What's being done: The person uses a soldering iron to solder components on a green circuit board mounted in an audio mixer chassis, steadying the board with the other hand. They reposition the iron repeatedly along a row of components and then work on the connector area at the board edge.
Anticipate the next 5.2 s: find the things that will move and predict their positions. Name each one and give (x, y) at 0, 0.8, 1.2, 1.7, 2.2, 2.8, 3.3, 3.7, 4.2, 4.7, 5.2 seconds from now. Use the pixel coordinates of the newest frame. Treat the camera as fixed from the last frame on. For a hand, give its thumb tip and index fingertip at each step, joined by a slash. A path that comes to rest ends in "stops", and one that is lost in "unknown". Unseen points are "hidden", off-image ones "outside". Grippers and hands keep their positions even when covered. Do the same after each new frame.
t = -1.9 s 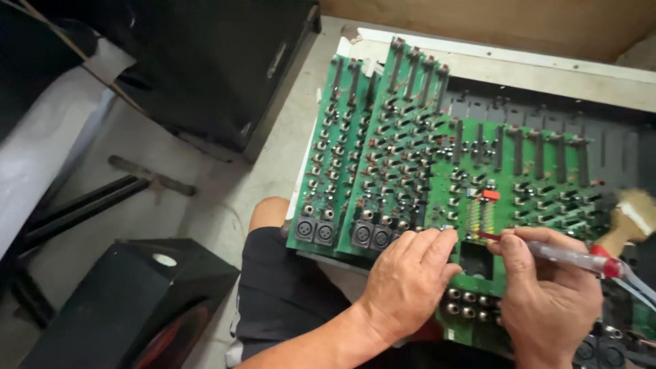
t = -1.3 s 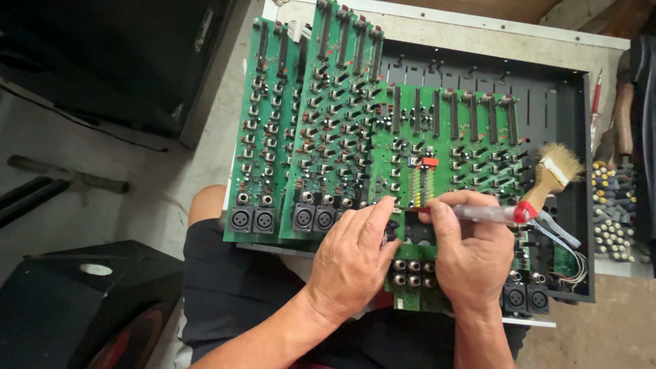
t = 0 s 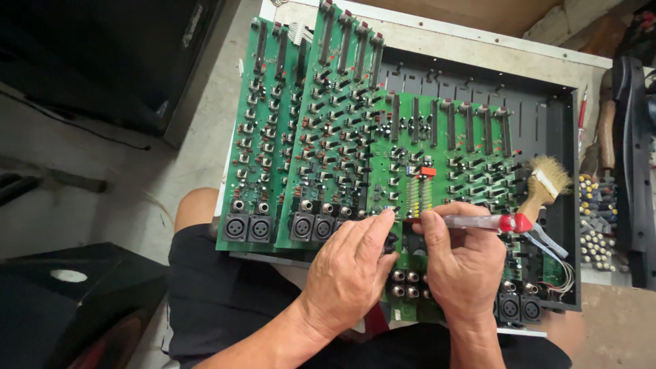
clear tester screwdriver with red cap: (459, 221) (467, 350) outside outside (427, 340) (439, 292) (433, 265) (418, 256) (435, 246) (431, 234) (431, 234)
black RCA jack block with white wires: hidden outside hidden hidden hidden hidden (372, 285) (368, 275) (368, 259) (374, 247) (380, 243)
left hand: (393, 258)/(387, 209) outside/(389, 349) outside outside outside/(374, 349) (376, 318)/(375, 290) (376, 296)/(373, 263) (370, 286)/(367, 252) (370, 270)/(367, 236) (375, 259)/(372, 224) (380, 255)/(379, 220)
right hand: (428, 215)/(435, 211) (430, 333)/(433, 330) outside outside/(424, 368) (398, 328)/(411, 328) (415, 278)/(423, 277) (408, 256)/(416, 254) (394, 249)/(399, 249) (410, 237)/(417, 230) (406, 228)/(417, 220) (406, 228)/(410, 222)

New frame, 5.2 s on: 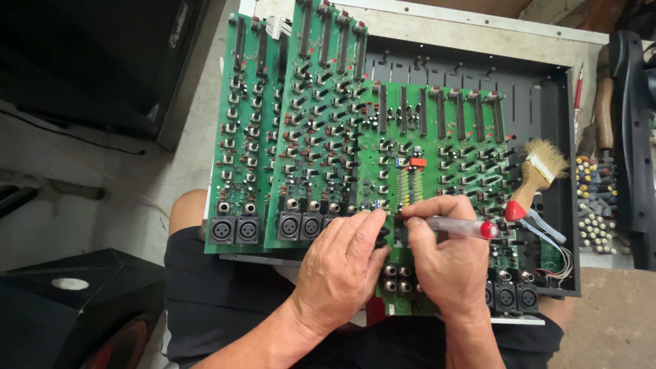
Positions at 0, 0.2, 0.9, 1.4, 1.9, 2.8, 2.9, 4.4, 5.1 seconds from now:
clear tester screwdriver with red cap: (446, 223) (451, 220) (463, 228) (463, 219) (461, 218) (458, 212) (457, 211) (467, 181) (467, 171)
black RCA jack block with white wires: (382, 237) (384, 234) (387, 236) (387, 230) (393, 230) (398, 222) (398, 221) (396, 195) (406, 185)
left hand: (383, 251)/(380, 207) (385, 250)/(382, 206) (389, 250)/(386, 207) (391, 244)/(386, 203) (395, 244)/(391, 203) (398, 238)/(397, 195) (397, 236)/(397, 193) (398, 210)/(396, 167) (406, 200)/(405, 156)
right hand: (414, 217)/(419, 210) (418, 215)/(424, 208) (429, 219)/(431, 214) (433, 213)/(445, 203) (431, 212)/(441, 203) (425, 207)/(433, 201) (425, 205)/(432, 199) (439, 178)/(448, 168) (438, 169)/(444, 161)

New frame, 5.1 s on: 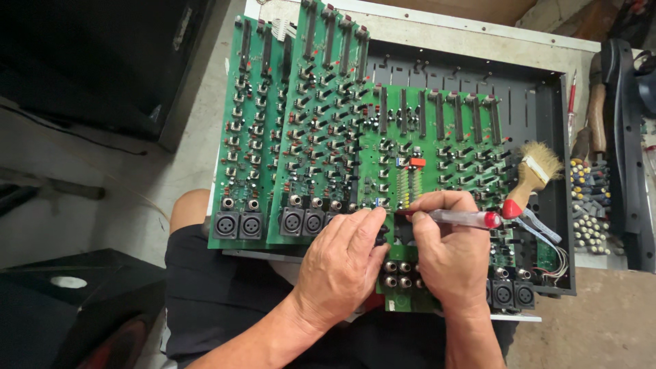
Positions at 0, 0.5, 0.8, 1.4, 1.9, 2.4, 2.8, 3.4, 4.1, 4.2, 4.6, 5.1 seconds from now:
clear tester screwdriver with red cap: (448, 216) (450, 219) (456, 223) (448, 242) (463, 239) (462, 245) (474, 251) (475, 243) (452, 245) (449, 255) (445, 268) (446, 261)
black RCA jack block with white wires: (381, 235) (388, 238) (391, 243) (395, 251) (397, 254) (399, 257) (402, 257) (398, 255) (392, 256) stops
left hand: (383, 248)/(380, 206) (388, 253)/(385, 211) (391, 257)/(388, 216) (396, 264)/(393, 223) (398, 267)/(395, 226) (400, 270)/(398, 230) (402, 270)/(401, 230) (401, 267)/(399, 229) (394, 269)/(392, 231) stops
right hand: (419, 212)/(424, 204) (419, 215)/(427, 207) (423, 217)/(433, 212) (408, 233)/(425, 229) (425, 230)/(439, 229) (423, 234)/(437, 233) (433, 235)/(446, 234) (442, 233)/(451, 224) (424, 236)/(430, 229) (425, 243)/(429, 236) (422, 255)/(424, 246) (424, 245)/(428, 238)

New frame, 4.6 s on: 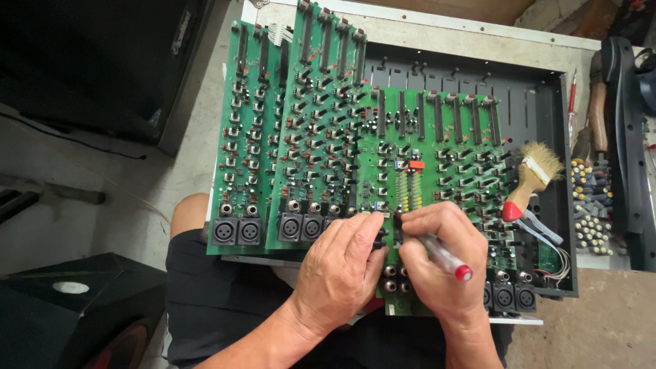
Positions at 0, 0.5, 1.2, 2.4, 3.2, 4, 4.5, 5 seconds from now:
clear tester screwdriver with red cap: (435, 247) (436, 240) (446, 232) (457, 219) (461, 168) (435, 161) (430, 151) (432, 164)
black RCA jack block with white wires: (379, 238) (377, 240) (377, 239) (362, 214) (364, 183) (365, 191) (372, 183) (375, 166)
left hand: (382, 251)/(378, 211) (381, 252)/(376, 212) (380, 251)/(375, 211) (370, 229)/(362, 196) (371, 199)/(366, 169) (364, 203)/(367, 176) (369, 197)/(371, 169) (377, 180)/(372, 154)
right hand: (411, 235)/(412, 226) (414, 225)/(417, 218) (414, 222)/(418, 217) (428, 207)/(432, 202) (436, 161)/(434, 158) (404, 159)/(408, 151) (397, 148)/(408, 141) (417, 161)/(428, 150)

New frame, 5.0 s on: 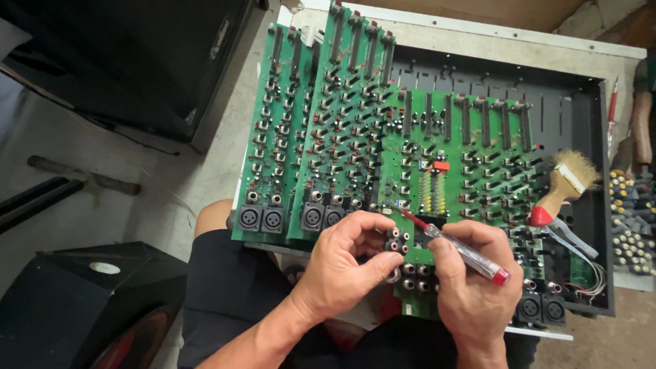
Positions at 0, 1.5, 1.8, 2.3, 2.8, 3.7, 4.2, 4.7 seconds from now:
clear tester screwdriver with red cap: (456, 246) (458, 224) (434, 223) (407, 228) (402, 229) (395, 243) (384, 252) (400, 254)
black RCA jack block with white wires: (396, 243) (365, 222) (352, 228) (325, 206) (324, 207) (328, 211) (332, 220) (338, 227)
left hand: (397, 259)/(394, 230) (384, 243)/(368, 209) (383, 243)/(353, 213) (351, 217)/(320, 193) (350, 219)/(321, 194) (353, 226)/(324, 198) (358, 237)/(328, 207) (365, 242)/(335, 213)
right hand: (440, 241)/(453, 230) (446, 219)/(453, 207) (414, 216)/(423, 207) (399, 229)/(400, 210) (390, 226)/(395, 211) (385, 237)/(391, 223) (374, 245)/(378, 229) (386, 248)/(395, 236)

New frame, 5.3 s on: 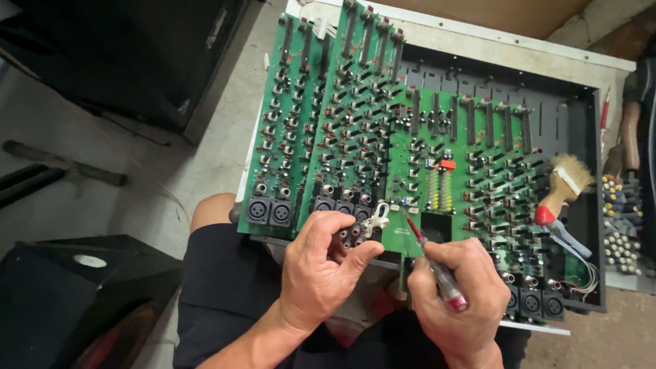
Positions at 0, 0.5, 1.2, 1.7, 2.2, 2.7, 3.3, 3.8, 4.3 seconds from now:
clear tester screwdriver with red cap: (436, 266) (439, 273) (453, 280) (456, 281) (461, 286) (477, 287) (517, 270) (497, 270) (481, 276)
black RCA jack block with white wires: (353, 234) (355, 239) (371, 249) (374, 251) (380, 255) (384, 259) (385, 260) (379, 260) (377, 260)
left hand: (380, 250)/(350, 221) (383, 256)/(352, 228) (400, 264)/(367, 232) (403, 266)/(370, 238) (408, 269)/(375, 246) (412, 273)/(379, 249) (412, 274)/(381, 246) (405, 274)/(375, 244) (401, 272)/(373, 243)
right hand: (424, 256)/(432, 247) (426, 261)/(435, 255) (441, 268)/(449, 267) (445, 273)/(453, 273) (452, 279)/(457, 279) (465, 279)/(473, 277) (494, 258)/(502, 247) (475, 261)/(484, 247) (459, 263)/(468, 255)

